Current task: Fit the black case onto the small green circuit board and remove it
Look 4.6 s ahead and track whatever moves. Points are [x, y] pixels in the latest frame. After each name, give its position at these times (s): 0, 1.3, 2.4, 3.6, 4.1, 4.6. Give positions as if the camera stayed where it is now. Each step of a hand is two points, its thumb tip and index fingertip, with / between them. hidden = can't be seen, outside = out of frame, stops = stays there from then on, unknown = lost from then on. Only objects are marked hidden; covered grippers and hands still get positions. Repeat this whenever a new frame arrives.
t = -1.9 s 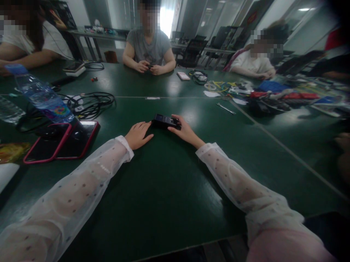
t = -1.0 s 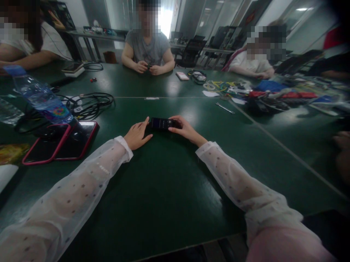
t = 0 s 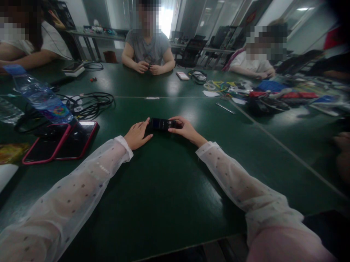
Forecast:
black plastic case: [164, 124] [166, 122] [166, 122] [176, 113] [182, 116] [179, 117]
left hand: [153, 135]/[149, 117] [153, 134]/[150, 120] [153, 135]/[150, 121] [153, 135]/[150, 121] [153, 134]/[151, 122] [153, 135]/[152, 126]
right hand: [170, 131]/[170, 121] [168, 129]/[170, 121] [170, 126]/[171, 122] [176, 120]/[182, 113] [180, 120]/[186, 115] [179, 123]/[184, 117]

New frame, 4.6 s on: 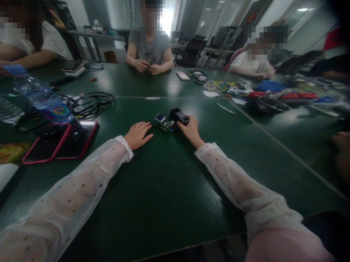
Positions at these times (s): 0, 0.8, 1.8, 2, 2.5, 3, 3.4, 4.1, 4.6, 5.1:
black plastic case: [179, 117] [180, 117] [170, 118] [172, 117] [165, 122] [164, 122] [163, 126] [165, 125] [168, 123] [171, 119]
right hand: [179, 123]/[184, 117] [178, 122]/[184, 116] [171, 126]/[175, 113] [173, 124]/[178, 112] [167, 128]/[169, 116] [167, 130]/[167, 119] [165, 133]/[166, 120] [168, 128]/[169, 120] [170, 125]/[172, 120] [174, 120]/[176, 120]

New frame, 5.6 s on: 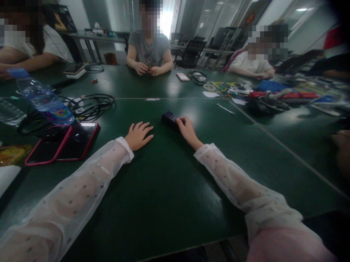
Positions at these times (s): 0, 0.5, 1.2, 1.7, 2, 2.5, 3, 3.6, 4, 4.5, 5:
black plastic case: [172, 120] [172, 120] [171, 120] [171, 119] [171, 119] [171, 119] [171, 119] [171, 119] [171, 119] [171, 119] [176, 114]
right hand: [177, 118]/[177, 120] [173, 126]/[176, 115] [173, 126]/[176, 114] [173, 126]/[176, 114] [173, 126]/[176, 114] [173, 126]/[176, 114] [173, 126]/[176, 114] [173, 126]/[176, 114] [173, 126]/[176, 114] [173, 125]/[176, 114] [176, 121]/[183, 109]

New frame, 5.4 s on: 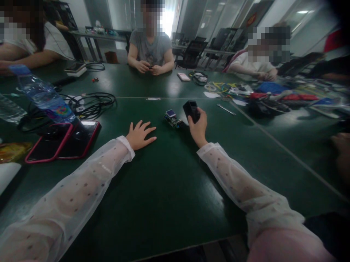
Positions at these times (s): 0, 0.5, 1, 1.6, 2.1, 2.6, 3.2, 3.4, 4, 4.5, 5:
black plastic case: [191, 112] [189, 117] [190, 116] [190, 116] [190, 116] [190, 116] [190, 116] [190, 117] [186, 116] [183, 116] [182, 117]
small green circuit board: [173, 119] [173, 119] [173, 119] [168, 122] stops
right hand: [190, 117]/[196, 108] [189, 117]/[191, 111] [175, 124]/[174, 120] [172, 127]/[171, 120] [174, 126]/[170, 120] [174, 125]/[173, 114] [199, 114]/[203, 106] [200, 115]/[197, 111] [190, 118]/[186, 113] [184, 119]/[180, 114] [181, 118]/[181, 116]

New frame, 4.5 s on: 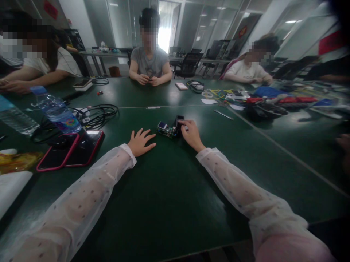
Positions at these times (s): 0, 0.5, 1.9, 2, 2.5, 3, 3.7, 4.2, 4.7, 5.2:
black plastic case: [180, 124] [180, 124] [168, 125] [167, 125] [165, 129] [164, 132] [164, 131] [166, 130] stops
right hand: [182, 126]/[178, 122] [179, 126]/[179, 123] [173, 131]/[172, 124] [173, 131]/[171, 124] [169, 134]/[169, 124] [169, 140]/[168, 127] [167, 139]/[166, 126] [169, 138]/[169, 125] [170, 133]/[169, 127] [170, 134]/[170, 128]

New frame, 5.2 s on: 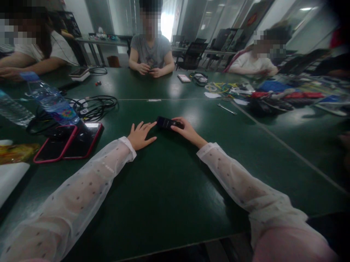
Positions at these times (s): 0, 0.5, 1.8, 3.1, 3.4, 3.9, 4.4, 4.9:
right hand: [172, 127]/[172, 121] [172, 127]/[173, 121] [171, 127]/[173, 121] [174, 123]/[175, 119] [170, 132]/[170, 118] [169, 133]/[169, 118] stops

